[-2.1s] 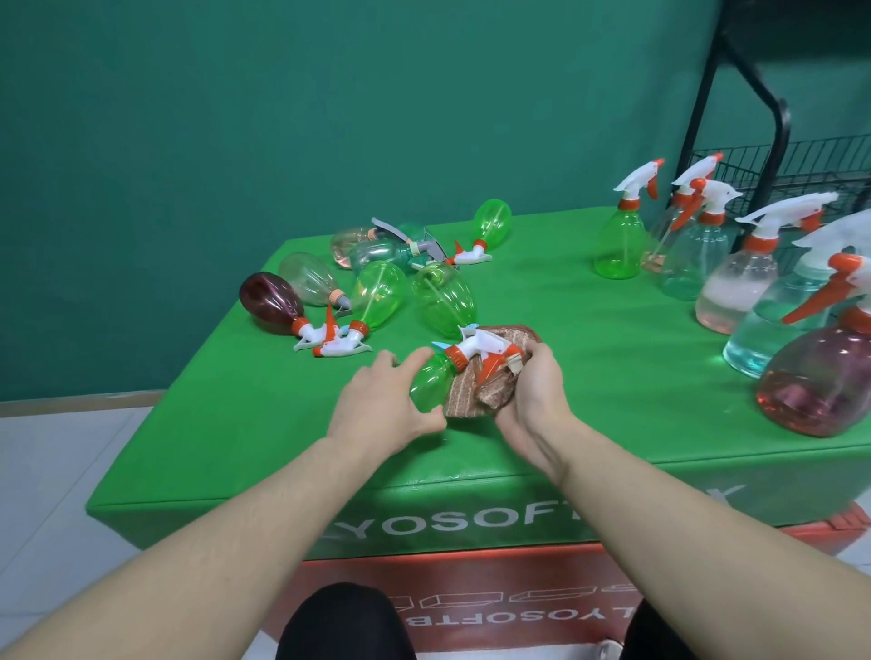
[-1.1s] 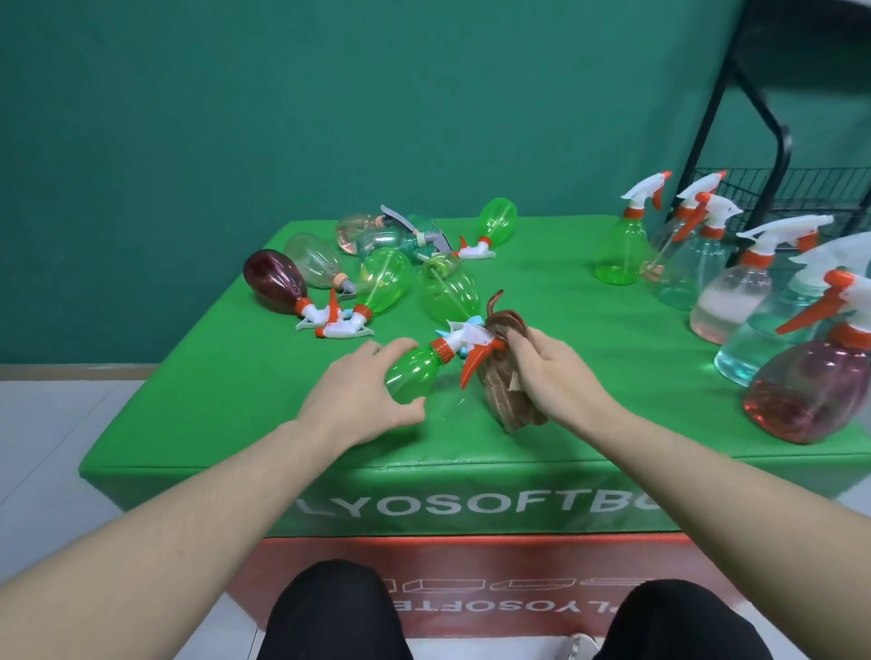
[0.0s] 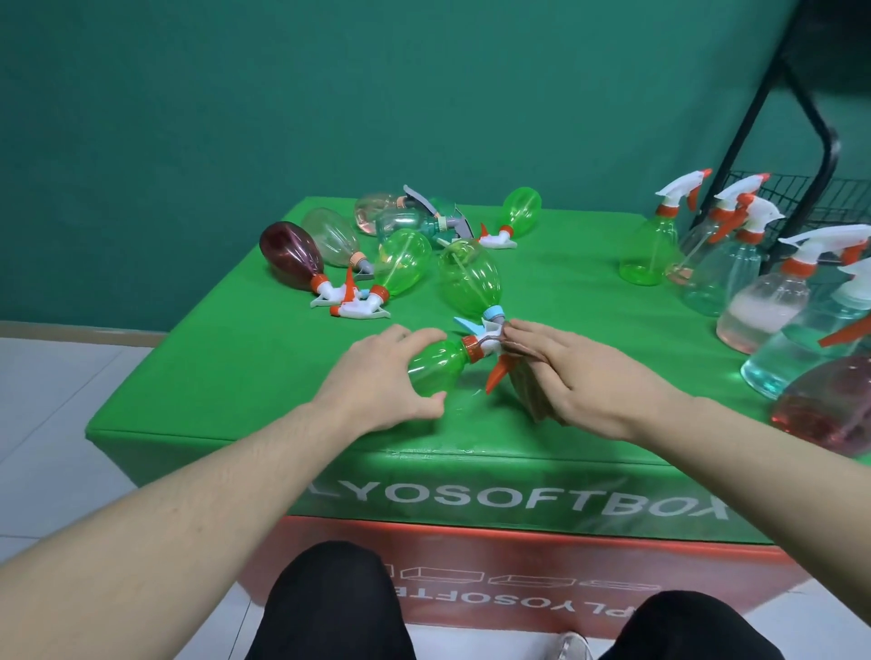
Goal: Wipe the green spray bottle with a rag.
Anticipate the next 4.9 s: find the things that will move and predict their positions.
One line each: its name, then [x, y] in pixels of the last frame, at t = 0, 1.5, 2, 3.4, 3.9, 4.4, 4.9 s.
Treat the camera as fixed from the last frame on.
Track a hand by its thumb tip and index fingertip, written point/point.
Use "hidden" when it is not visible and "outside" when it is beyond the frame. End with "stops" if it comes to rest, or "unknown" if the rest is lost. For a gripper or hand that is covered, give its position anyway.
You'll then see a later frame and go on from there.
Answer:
green spray bottle with white and orange trigger: [445, 362] [449, 363] [452, 361] [435, 341] [442, 339] stops
brown striped rag: [527, 385] [511, 349] [512, 347] [508, 362] [503, 357] [486, 369] [486, 345]
left hand: [447, 394]/[447, 324] [453, 395]/[455, 329] [460, 388]/[454, 326] [453, 371]/[423, 314] [473, 371]/[429, 304] [480, 361]/[431, 304] [480, 361]/[439, 301]
right hand: [527, 358]/[501, 331] [529, 389]/[499, 347] [514, 393]/[499, 343] [491, 406]/[474, 376] [527, 319]/[509, 312] [509, 329]/[491, 307] [522, 298]/[489, 316]

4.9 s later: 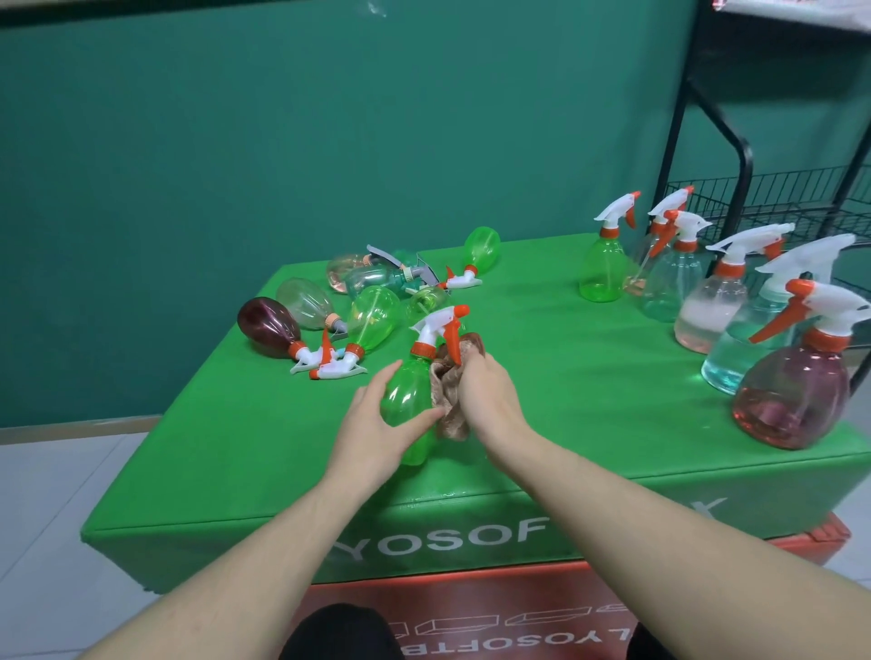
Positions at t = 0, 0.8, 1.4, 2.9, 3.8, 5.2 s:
green spray bottle with white and orange trigger: [411, 388] [441, 398] [427, 399] [401, 401] [399, 393] [401, 369]
brown striped rag: [450, 389] [481, 378] [463, 379] [391, 384] [390, 361] [410, 389]
left hand: [444, 406]/[401, 355] [442, 388]/[429, 378] [416, 383]/[428, 384] [404, 385]/[434, 380] [397, 377]/[428, 375] [379, 370]/[429, 384]
right hand: [474, 342]/[450, 362] [495, 349]/[473, 361] [474, 342]/[456, 359] [393, 382]/[389, 362] [387, 367]/[380, 343] [399, 425]/[393, 391]

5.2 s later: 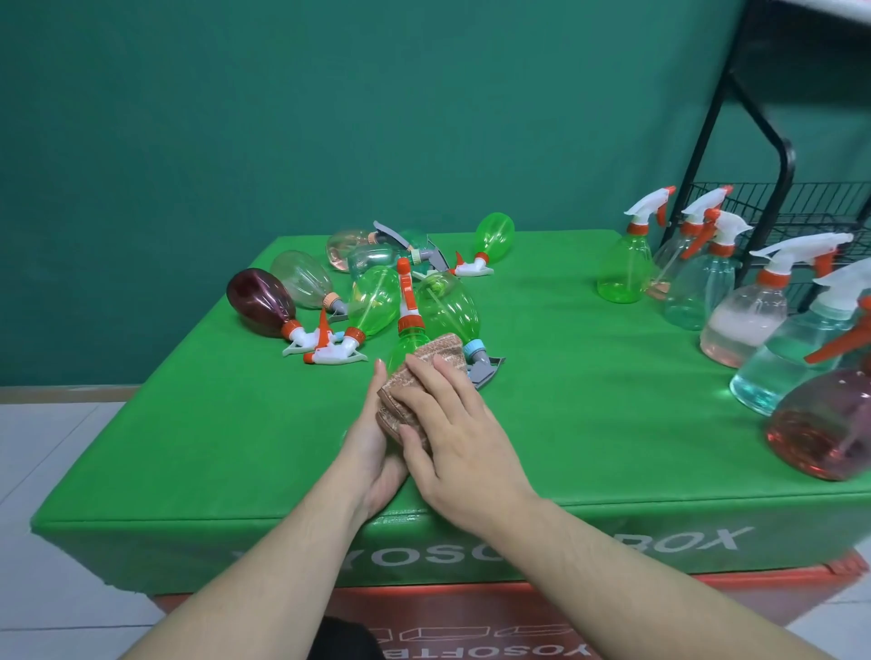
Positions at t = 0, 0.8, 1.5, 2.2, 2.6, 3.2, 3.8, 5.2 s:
green spray bottle with white and orange trigger: [410, 361] [400, 381] [407, 371] [411, 383] [408, 380] [410, 376] [414, 381] [415, 367]
brown striped rag: [421, 385] [401, 365] [414, 406] [410, 352] [408, 373] [432, 399] [404, 351] [417, 381]
left hand: [386, 361]/[439, 379] [392, 370]/[430, 364] [392, 360]/[450, 385] [402, 370]/[436, 364] [393, 369]/[433, 367] [383, 358]/[444, 393] [396, 365]/[427, 352] [389, 367]/[439, 372]
right hand: [407, 425]/[401, 386] [399, 383]/[396, 350] [403, 440]/[396, 409] [397, 351]/[412, 308] [397, 403]/[392, 368] [408, 456]/[396, 411] [403, 362]/[412, 323] [399, 411]/[402, 360]

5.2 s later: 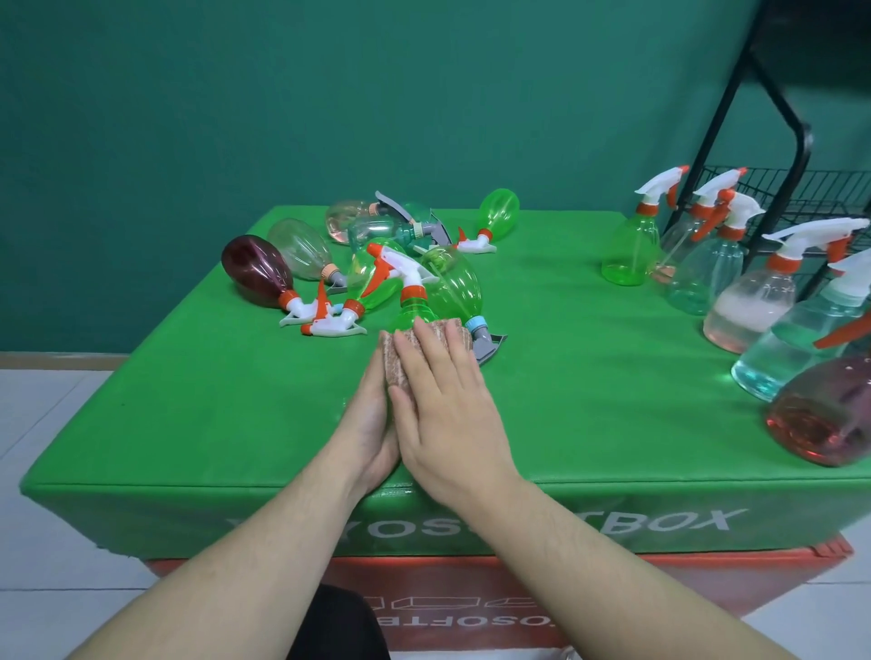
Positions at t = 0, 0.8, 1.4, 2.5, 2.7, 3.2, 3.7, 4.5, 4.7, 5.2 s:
green spray bottle with white and orange trigger: [416, 340] [410, 351] [411, 343] [404, 353] [403, 345] [417, 342] [412, 360] [412, 348] [415, 347] [420, 354]
brown striped rag: [419, 354] [404, 341] [425, 375] [393, 343] [419, 353] [425, 359] [410, 308] [431, 372] [436, 379] [415, 322]
left hand: [390, 338]/[441, 347] [395, 339]/[428, 339] [386, 334]/[441, 358] [387, 334]/[428, 336] [382, 333]/[440, 351] [391, 339]/[447, 356] [399, 344]/[432, 333] [404, 335]/[410, 352] [405, 339]/[418, 357] [421, 351]/[430, 332]
right hand: [400, 383]/[404, 332] [404, 361]/[406, 318] [404, 413]/[406, 353] [398, 357]/[394, 323] [399, 398]/[390, 349] [400, 402]/[399, 345] [410, 317]/[410, 287] [415, 424]/[405, 368] [409, 430]/[405, 370] [422, 336]/[421, 300]

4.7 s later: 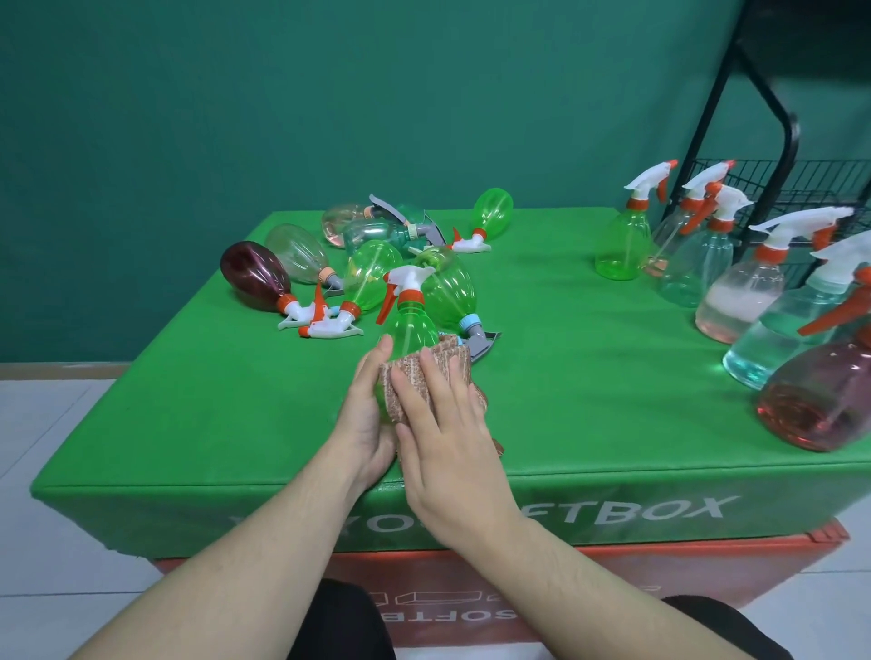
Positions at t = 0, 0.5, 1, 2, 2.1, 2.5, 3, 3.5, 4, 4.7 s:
green spray bottle with white and orange trigger: [410, 346] [413, 352] [413, 356] [424, 356] [424, 356] [414, 359] [405, 348] [408, 356] [414, 361] [403, 343]
brown striped rag: [429, 376] [407, 321] [408, 327] [422, 315] [425, 309] [414, 331] [423, 358] [405, 326] [413, 321] [417, 363]
left hand: [398, 337]/[414, 356] [414, 349]/[423, 330] [402, 345]/[420, 327] [431, 361]/[421, 335] [437, 364]/[421, 337] [406, 357]/[428, 346] [397, 332]/[412, 349] [403, 343]/[440, 337] [417, 357]/[449, 354] [393, 334]/[428, 351]
right hand: [403, 425]/[398, 368] [414, 334]/[413, 299] [418, 349]/[412, 318] [431, 327]/[426, 298] [432, 319]/[428, 293] [422, 347]/[413, 318] [406, 394]/[397, 342] [413, 341]/[405, 304] [423, 334]/[413, 311] [404, 407]/[392, 348]

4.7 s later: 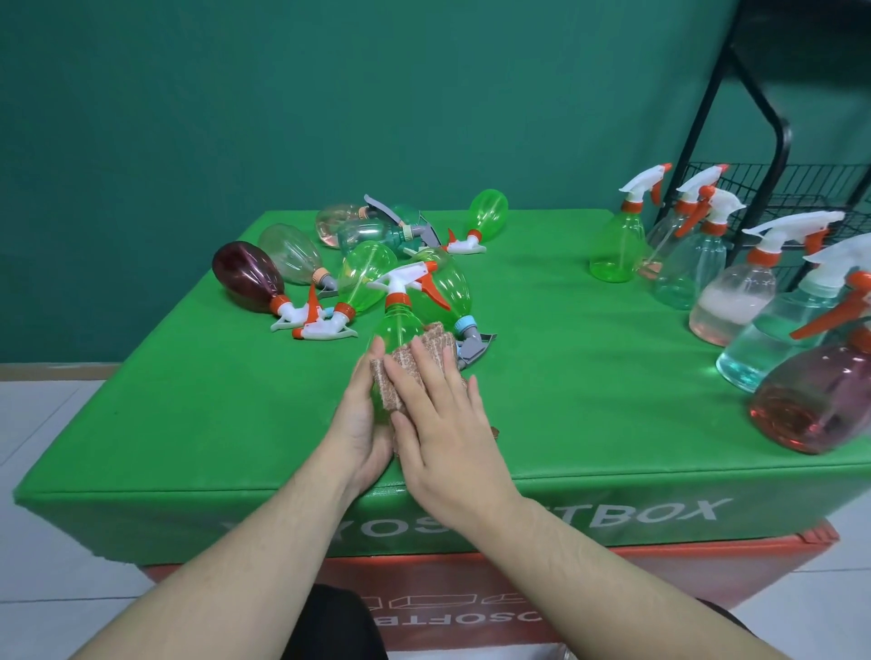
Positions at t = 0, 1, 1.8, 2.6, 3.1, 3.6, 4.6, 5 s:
green spray bottle with white and orange trigger: [397, 346] [407, 363] [423, 361] [488, 323] [484, 319] [508, 329] [576, 288] [608, 254]
brown striped rag: [412, 366] [412, 324] [435, 344] [513, 412] [507, 411] [529, 421] [645, 363] [638, 330]
left hand: [387, 336]/[423, 353] [400, 352]/[441, 349] [435, 348]/[475, 354] [524, 329]/[495, 320] [527, 335]/[486, 313] [540, 358]/[508, 322] [613, 303]/[550, 263] [637, 269]/[588, 232]
right hand: [399, 410]/[387, 351] [418, 342]/[415, 307] [438, 360]/[430, 314] [538, 340]/[493, 324] [545, 355]/[483, 339] [561, 344]/[518, 335] [642, 323]/[648, 297] [643, 295]/[644, 271]

